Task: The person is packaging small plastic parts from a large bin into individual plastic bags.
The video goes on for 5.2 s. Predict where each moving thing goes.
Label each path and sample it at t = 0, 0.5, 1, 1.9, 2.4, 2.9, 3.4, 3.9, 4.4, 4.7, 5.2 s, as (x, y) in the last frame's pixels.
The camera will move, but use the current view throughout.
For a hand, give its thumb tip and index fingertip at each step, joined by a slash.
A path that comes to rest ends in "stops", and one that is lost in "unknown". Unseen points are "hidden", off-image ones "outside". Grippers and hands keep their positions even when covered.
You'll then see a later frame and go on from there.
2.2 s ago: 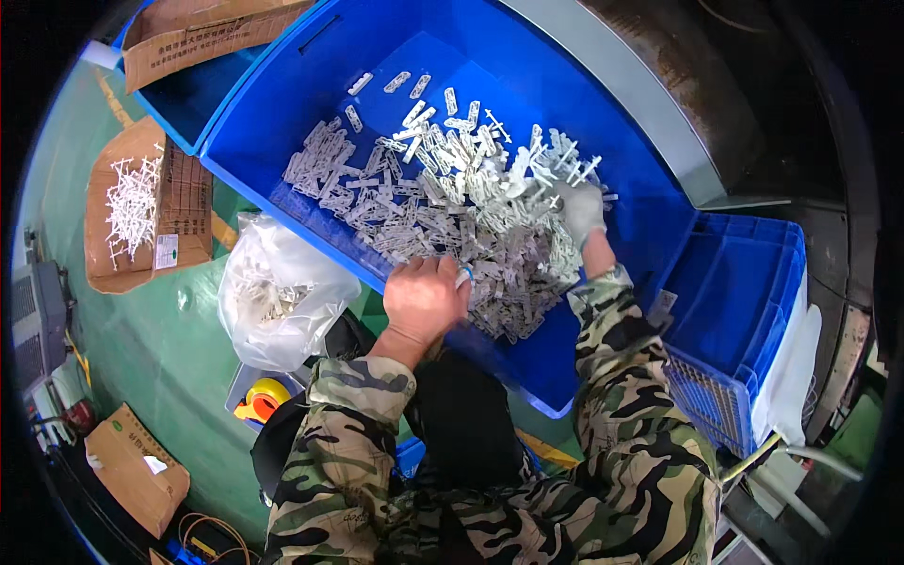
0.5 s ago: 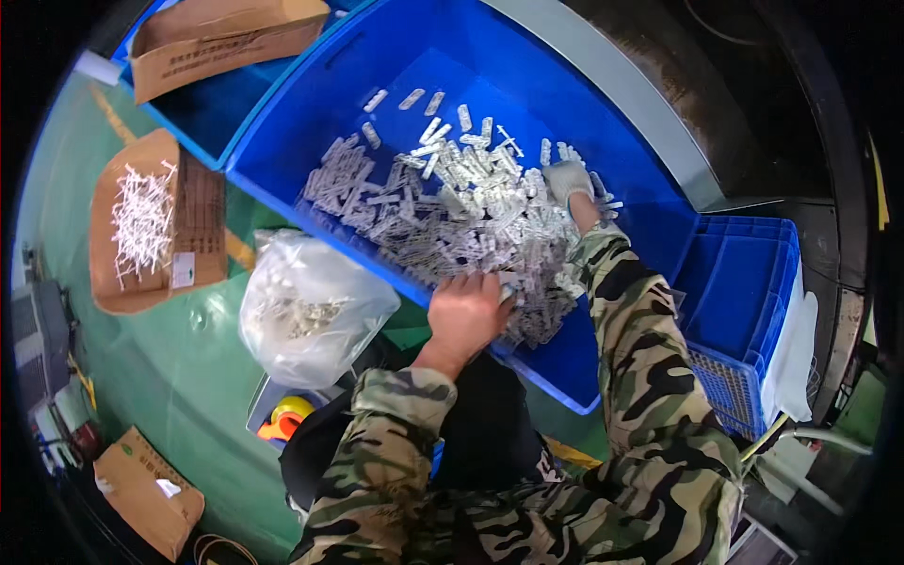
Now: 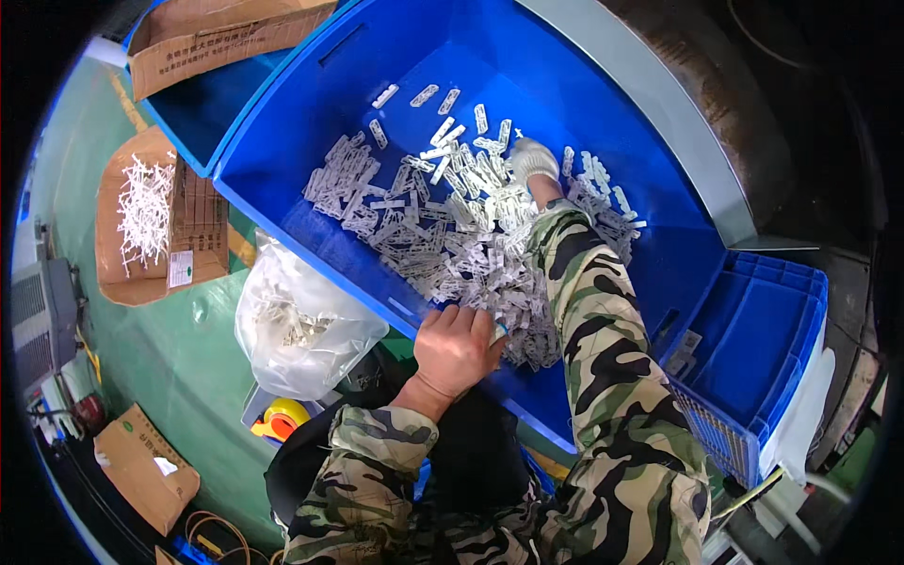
white plastic sprue: (520, 137) (572, 224) (583, 357) (642, 461) (72, 291) hidden hidden hidden hidden hidden hidden
left hand: (495, 336)/(481, 332) (482, 321)/(464, 325) (483, 313)/(461, 313) (491, 455)/(487, 440) (491, 464)/(485, 453) (468, 467)/(464, 456) (496, 477)/(492, 467) (474, 465)/(466, 453) (437, 420)/(434, 400) (344, 456)/(395, 440) (353, 551)/(367, 514)
right hand: (516, 151)/(520, 145) (532, 228)/(530, 224) (539, 337)/(537, 326) (624, 350)/(621, 335) (117, 319)/(157, 267) (578, 245)/(595, 242) (503, 266)/(517, 246) (510, 310)/(516, 306) (569, 393)/(571, 361) (476, 488)/(487, 430) (443, 488)/(431, 476)

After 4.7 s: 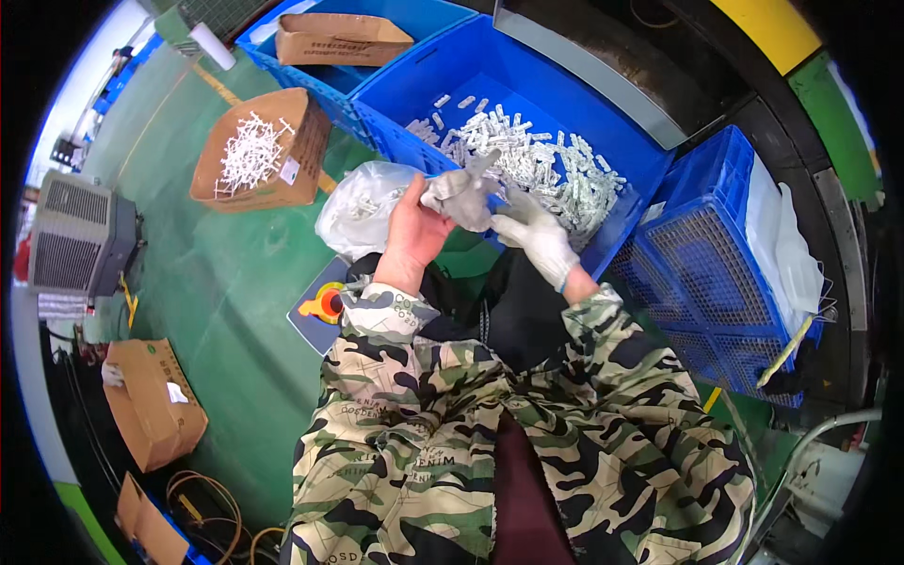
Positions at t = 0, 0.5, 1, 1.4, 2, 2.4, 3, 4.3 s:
left hand: (415, 172)/(447, 171) (395, 240)/(417, 216) (412, 235)/(408, 218) (442, 266)/(440, 238) (463, 272)/(451, 266) (452, 267)/(448, 274) (448, 272)/(450, 266) (400, 229)/(426, 207)
right hand: (498, 217)/(503, 196) (474, 217)/(466, 210) (429, 249)/(436, 242) (444, 247)/(447, 242) (455, 234)/(454, 234) (446, 254)/(442, 246) (462, 235)/(463, 230) (430, 285)/(434, 280)

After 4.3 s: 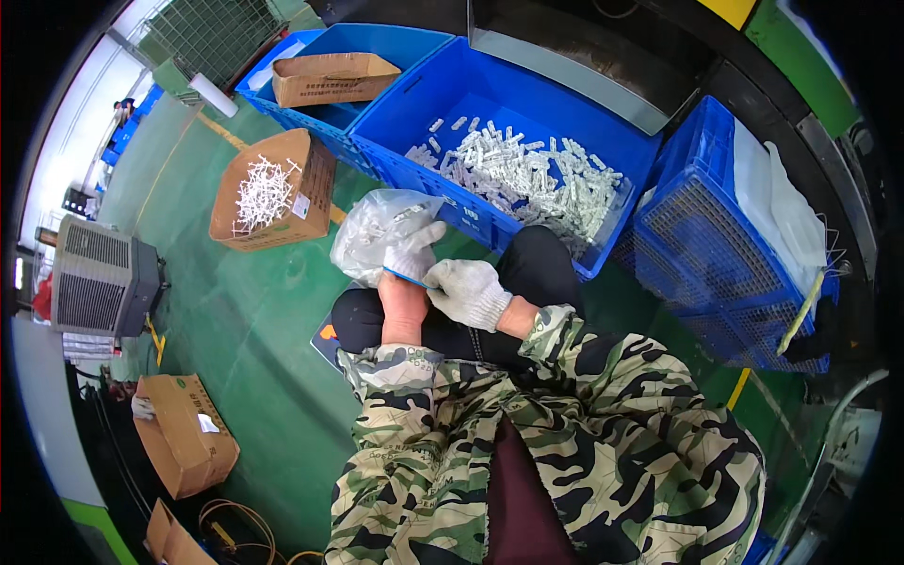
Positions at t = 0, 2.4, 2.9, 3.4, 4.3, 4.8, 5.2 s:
translucent plastic scoop: (795, 219) (798, 194) (640, 82) (556, 144) (554, 133) (537, 168) (491, 197)
scoopful of small white plastic parts: hidden hidden hidden (494, 138) (494, 138) (483, 133) (466, 165)
left hand: (399, 241)/(421, 220) (442, 200)/(445, 212) (440, 180)/(435, 197) (450, 195)/(446, 201) (432, 188)/(428, 197) (431, 186)/(427, 196) (425, 189)/(419, 199)
right hand: (433, 291)/(436, 286) (814, 256)/(808, 252) (689, 136)/(676, 146) (586, 162)/(587, 152) (568, 111)/(582, 118) (564, 163)/(568, 165) (489, 208)/(492, 214)

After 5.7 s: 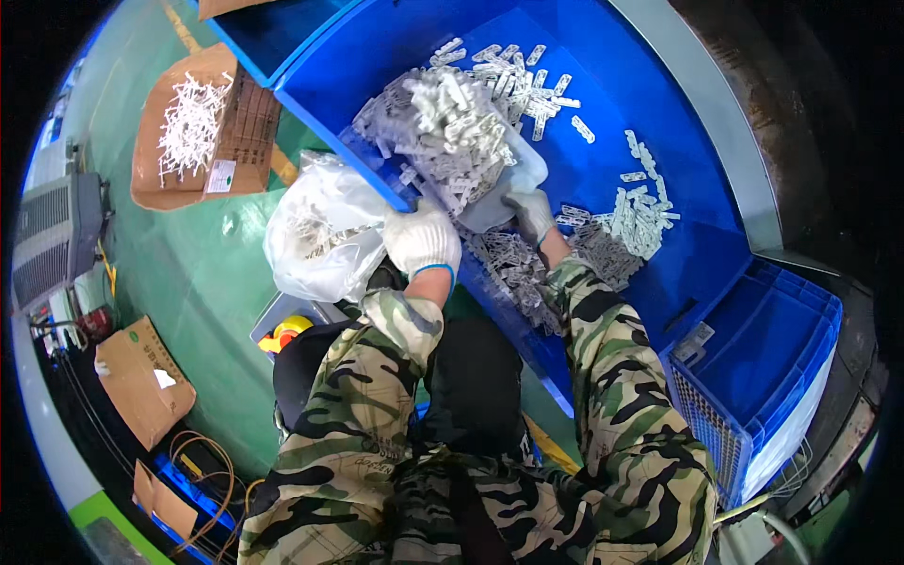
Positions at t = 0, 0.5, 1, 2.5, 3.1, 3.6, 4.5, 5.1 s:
translucent plastic scoop: (480, 162) (596, 176) (629, 258) (377, 297) (388, 301) (399, 301) (390, 307) (387, 320)
clear plastic bag of parts: (325, 230) (325, 230) (351, 227) (309, 268) (313, 254) (327, 235) (328, 233) (338, 231)
scoopful of small white plastic parts: (452, 130) (563, 192) (589, 300) (326, 344) (340, 334) (354, 325) (347, 322) (347, 322)
left hand: (422, 198)/(422, 205) (446, 179)/(432, 192) (328, 257)/(302, 246) (261, 228)/(274, 231) (280, 236)/(269, 223) (277, 235)/(281, 237) (280, 213)/(273, 192) (287, 193)/(287, 196)
right hand: (509, 195)/(506, 193) (608, 244)/(606, 232) (628, 327)/(625, 311) (419, 345)/(420, 332) (428, 348)/(430, 336) (433, 348)/(436, 339) (431, 354)/(436, 343) (431, 360)/(436, 352)

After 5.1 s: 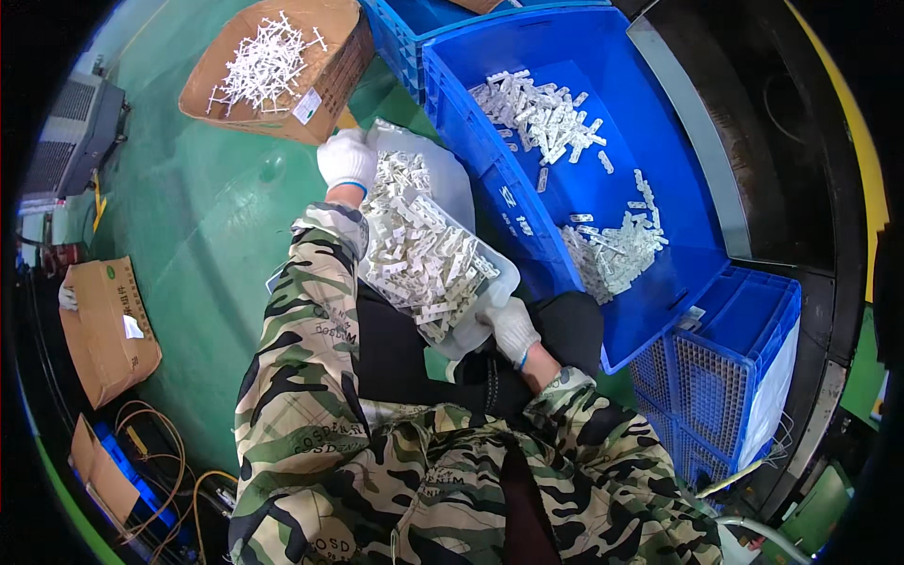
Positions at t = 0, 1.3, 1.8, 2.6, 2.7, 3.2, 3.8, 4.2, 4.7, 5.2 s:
translucent plastic scoop: (438, 275) (452, 238) (595, 220) (677, 203) (676, 205) (672, 233) (616, 250) (629, 240) stops
clear plastic bag of parts: (412, 184) (430, 172) (414, 192) stops
white plastic sprue: hidden hidden hidden (604, 248) (604, 248) hidden hidden hidden (560, 229) (489, 72)
scoopful of small white plastic parts: (421, 257) (368, 200) stops
scoopful of small white plastic parts: hidden hidden hidden (630, 253) (630, 253) (630, 253) (585, 251) (586, 238) stops
left hand: (370, 139)/(364, 144) (378, 114)/(369, 126) (436, 93)/(420, 85) (492, 158)/(476, 168) (494, 163)/(479, 172) (489, 177)/(486, 179) (492, 157)/(477, 163) (500, 159)/(487, 165) (509, 166)/(494, 167) (489, 163)/(472, 166)
right hand: (480, 315)/(480, 312) (460, 274)/(457, 273) (654, 284)/(645, 276) (686, 222)/(691, 213) (687, 226)/(693, 218) (696, 235)/(696, 234) (622, 246)/(623, 248) (611, 205)/(621, 192) (560, 224)/(564, 219) (554, 78)/(541, 72)

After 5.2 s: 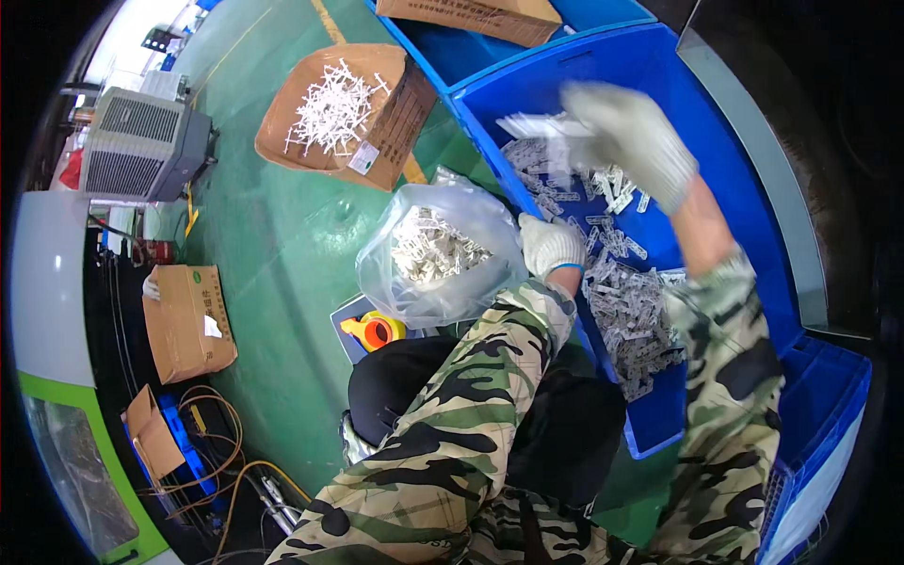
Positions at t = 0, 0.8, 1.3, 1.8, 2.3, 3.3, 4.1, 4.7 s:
translucent plastic scoop: (675, 304) (675, 304) (720, 312) (706, 311) (682, 268) (509, 403) (403, 260) (620, 245)
clear plastic bag of parts: (438, 249) (438, 249) (438, 249) (438, 249) (438, 249) (473, 228) (458, 223) (494, 225)
scoopful of small white plastic parts: (633, 314) (633, 314) (662, 324) (667, 300) (665, 237) (584, 251) (438, 234) (487, 240)
left hand: (574, 228)/(558, 229) (580, 244)/(569, 242) (591, 224)/(575, 229) (596, 225)/(584, 230) (593, 225)/(576, 229) (528, 284)/(537, 269) (509, 298)/(513, 286) (518, 302)/(514, 295)
right hand: (609, 143)/(604, 135) (742, 330)/(764, 323) (721, 330)/(730, 332) (712, 331)/(717, 330) (689, 311)/(690, 304) (681, 326)/(678, 309) (520, 240)/(530, 230) (728, 236)/(737, 214)

